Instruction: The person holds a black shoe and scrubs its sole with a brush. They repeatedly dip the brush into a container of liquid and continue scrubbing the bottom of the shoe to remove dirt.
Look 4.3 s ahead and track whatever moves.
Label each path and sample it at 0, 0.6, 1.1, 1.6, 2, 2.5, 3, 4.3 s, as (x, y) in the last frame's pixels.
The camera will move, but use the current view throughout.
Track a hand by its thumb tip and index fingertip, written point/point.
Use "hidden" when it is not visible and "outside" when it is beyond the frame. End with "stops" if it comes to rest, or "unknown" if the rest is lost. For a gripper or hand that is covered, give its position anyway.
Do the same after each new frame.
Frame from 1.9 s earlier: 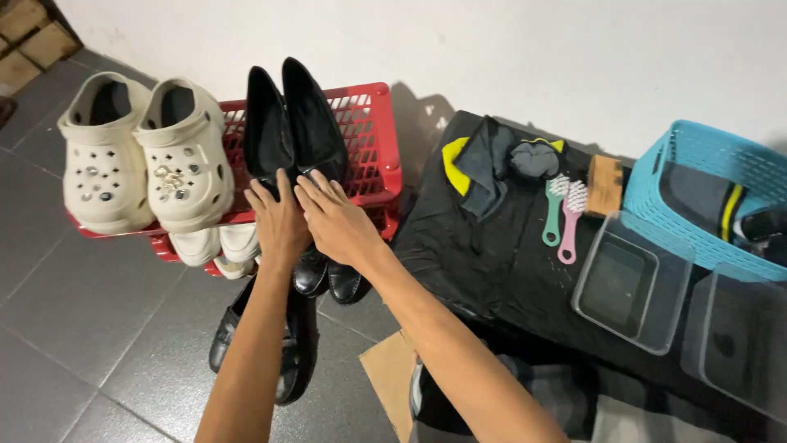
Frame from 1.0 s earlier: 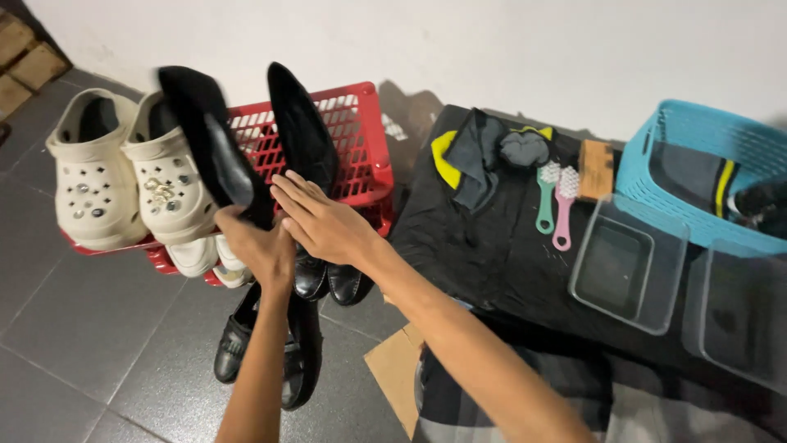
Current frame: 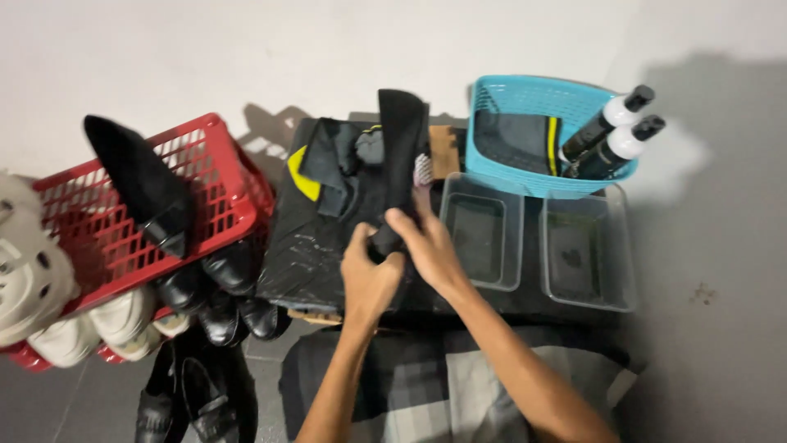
black pointed flat shoe: (398, 166) (386, 190) (391, 182) (400, 198) (418, 205) (419, 207) (410, 200) (404, 201)
wooden scrub brush: (444, 150) (443, 140) (433, 120) (516, 190) (474, 212) (464, 213) (452, 219) (584, 231)
left hand: (391, 255)/(384, 241) (384, 265)/(368, 246) (398, 242)/(377, 245) (414, 230)/(375, 228) (408, 228)/(378, 208) (391, 213)/(392, 228) (408, 239)/(402, 228) (402, 211)/(402, 215)
right hand: (385, 210)/(403, 181) (434, 166)/(449, 128) (423, 133)/(434, 116) (528, 175)/(524, 166) (473, 212)/(483, 186) (464, 221)/(479, 188) (451, 236)/(461, 198) (575, 246)/(595, 235)

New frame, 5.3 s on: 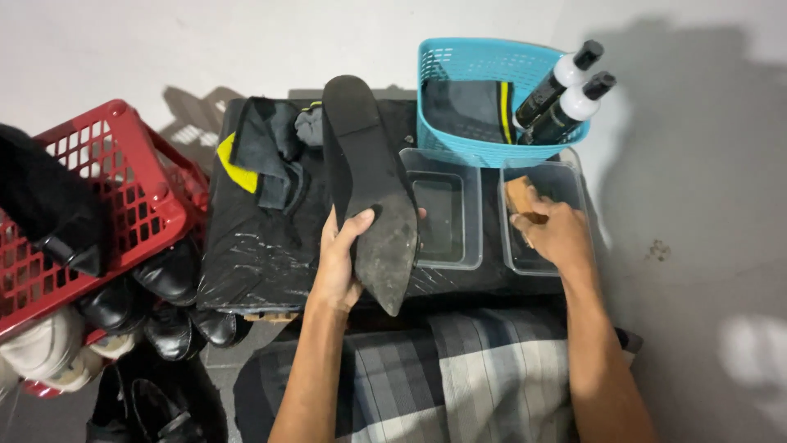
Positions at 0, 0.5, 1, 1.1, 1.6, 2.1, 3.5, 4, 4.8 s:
black pointed flat shoe: (371, 191) (390, 203) (395, 222) (395, 221) (388, 219) (382, 219) (381, 219) (373, 205) (363, 177)
wooden scrub brush: (525, 202) (409, 136) (394, 111) (386, 123) (405, 107) (422, 98) (431, 108) (411, 140) (354, 289)
left hand: (385, 205)/(379, 180) (384, 249)/(372, 210) (387, 257)/(387, 228) (389, 258)/(387, 222) (383, 263)/(376, 227) (375, 267)/(375, 225) (369, 261)/(381, 229) (323, 212)/(368, 199) (281, 193)/(352, 180)
right hand: (512, 218)/(530, 198) (409, 159)/(410, 105) (395, 138)/(395, 92) (386, 152)/(381, 101) (403, 133)/(406, 95) (417, 116)/(430, 70) (423, 123)/(436, 83) (406, 158)/(413, 115) (353, 301)/(334, 270)

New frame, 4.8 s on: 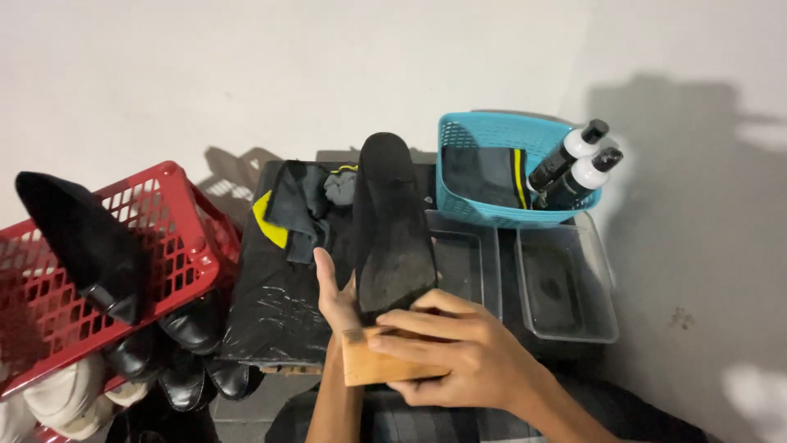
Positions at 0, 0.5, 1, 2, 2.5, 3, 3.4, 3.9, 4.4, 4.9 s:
black pointed flat shoe: (393, 240) (398, 244) (418, 250) (390, 248) (383, 252) (377, 254) (378, 248) (361, 243) (359, 261) (352, 250)
wooden scrub brush: (391, 357) (429, 354) (564, 260) (550, 251) (547, 254) (546, 268) (553, 255) (393, 302) (394, 273) (360, 345)
left hand: (317, 254)/(383, 242) (370, 263)/(396, 256) (413, 264)/(423, 222) (390, 284)/(406, 222) (389, 287)/(399, 226) (363, 279)/(355, 244) (373, 257)/(335, 226) (326, 237)/(376, 236) (339, 247)/(377, 249) (331, 234)/(361, 244)
right hand: (388, 367)/(374, 338) (428, 381)/(424, 340) (562, 276)/(565, 249) (537, 269)/(563, 283) (532, 265)/(555, 279) (536, 277)/(538, 263) (564, 233)/(528, 238) (385, 331)/(375, 294) (390, 294)/(391, 260) (370, 376)/(362, 331)

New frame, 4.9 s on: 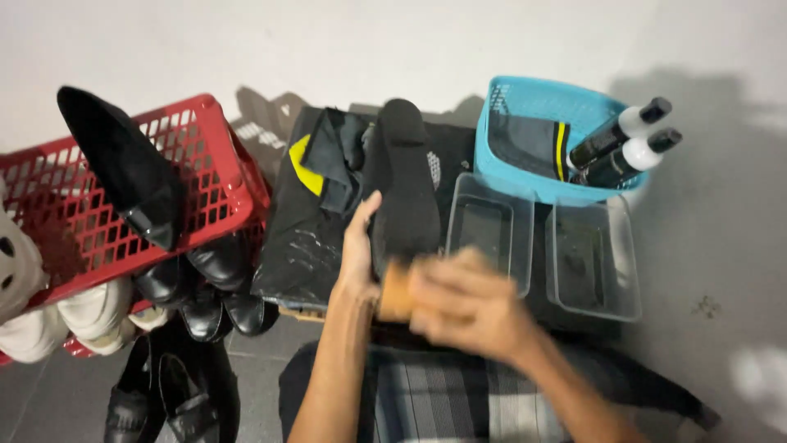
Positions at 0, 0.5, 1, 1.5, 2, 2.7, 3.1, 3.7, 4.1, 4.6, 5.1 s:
black pointed flat shoe: (403, 203) (408, 199) (400, 210) (408, 206) (413, 227) (405, 211) (388, 199) (386, 200) (437, 233) (458, 231) (453, 242)
wooden scrub brush: (412, 293) (428, 241) (417, 296) (442, 229) (439, 211) (442, 208) (430, 247) (412, 315) (474, 200) (540, 158) (503, 167)
left hand: (387, 184)/(410, 199) (389, 192)/(411, 204) (384, 187)/(404, 200) (401, 187)/(413, 198) (407, 182)/(440, 211) (387, 192)/(424, 205) (378, 192)/(410, 204) (368, 187)/(393, 193) (422, 213)/(454, 226) (444, 238)/(462, 248) (452, 258)/(461, 250)
right hand: (417, 323)/(417, 279) (427, 262)/(427, 240) (416, 316)/(410, 299) (437, 246)/(439, 221) (436, 234)/(437, 201) (435, 227)/(444, 196) (423, 270)/(427, 237) (405, 336)/(400, 310) (464, 217)/(475, 188) (526, 168)/(551, 141) (492, 185)/(512, 158)

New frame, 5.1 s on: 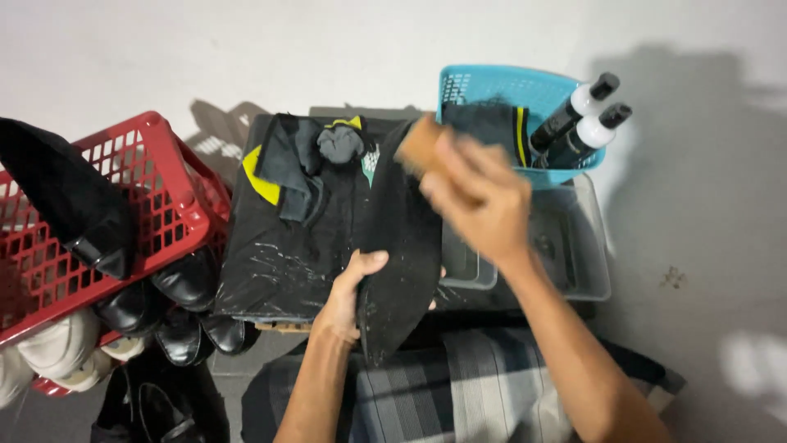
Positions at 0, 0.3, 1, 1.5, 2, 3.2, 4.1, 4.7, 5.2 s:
black pointed flat shoe: (401, 240) (398, 230) (357, 202) (359, 202) (374, 209) (365, 206) (362, 213) (368, 212) (364, 206)
wooden scrub brush: (434, 158) (427, 171) (388, 267) (371, 299) (400, 234) (414, 301) (543, 216) (566, 217) (385, 224)
left hand: (398, 257)/(411, 247) (371, 244)/(394, 245) (328, 214)/(366, 215) (331, 199)/(365, 205) (354, 203)/(392, 224) (337, 181)/(370, 185) (322, 198)/(361, 201) (340, 199)/(374, 205) (340, 200)/(381, 203)
right hand: (428, 178)/(440, 148) (417, 194)/(428, 157) (384, 289)/(380, 237) (371, 313)/(359, 267) (393, 254)/(400, 211) (399, 324)/(403, 268) (528, 227)/(547, 225) (578, 207)/(564, 212) (390, 244)/(382, 214)

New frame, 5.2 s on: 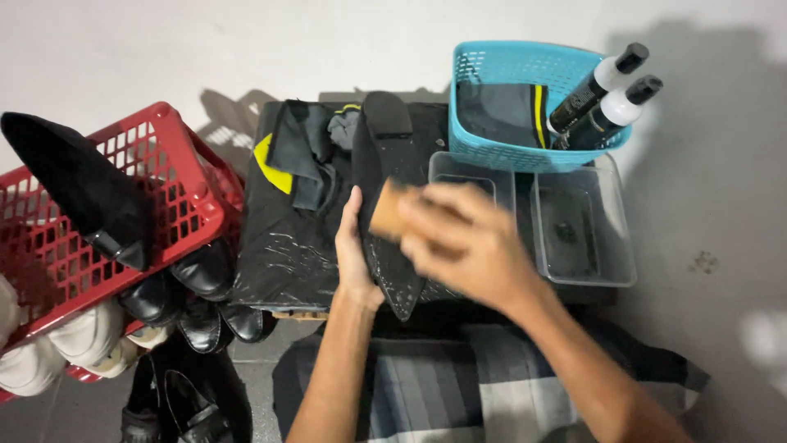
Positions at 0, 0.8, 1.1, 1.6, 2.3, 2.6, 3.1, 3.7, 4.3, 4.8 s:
black pointed flat shoe: (384, 197) (392, 208) (396, 228) (417, 201) (397, 200) (412, 206) (411, 212) (400, 203) (418, 229) (422, 251)
wooden scrub brush: (408, 215) (407, 251) (429, 203) (409, 275) (398, 320) (443, 193) (461, 173) (439, 237) (454, 155) (432, 159)
left hand: (360, 191)/(401, 193) (372, 188)/(403, 199) (380, 194)/(412, 210) (391, 197)/(421, 211) (372, 176)/(391, 198) (396, 187)/(429, 204) (390, 199)/(424, 211) (360, 161)/(392, 163) (393, 195)/(388, 193) (403, 210)/(419, 210)
right hand: (414, 236)/(405, 206) (411, 255)/(412, 225) (421, 219)/(430, 187) (406, 301)/(412, 275) (396, 338)/(388, 322) (438, 214)/(447, 187) (455, 188)/(466, 159) (428, 255)/(430, 220) (445, 168)/(460, 133) (421, 179)/(433, 146)

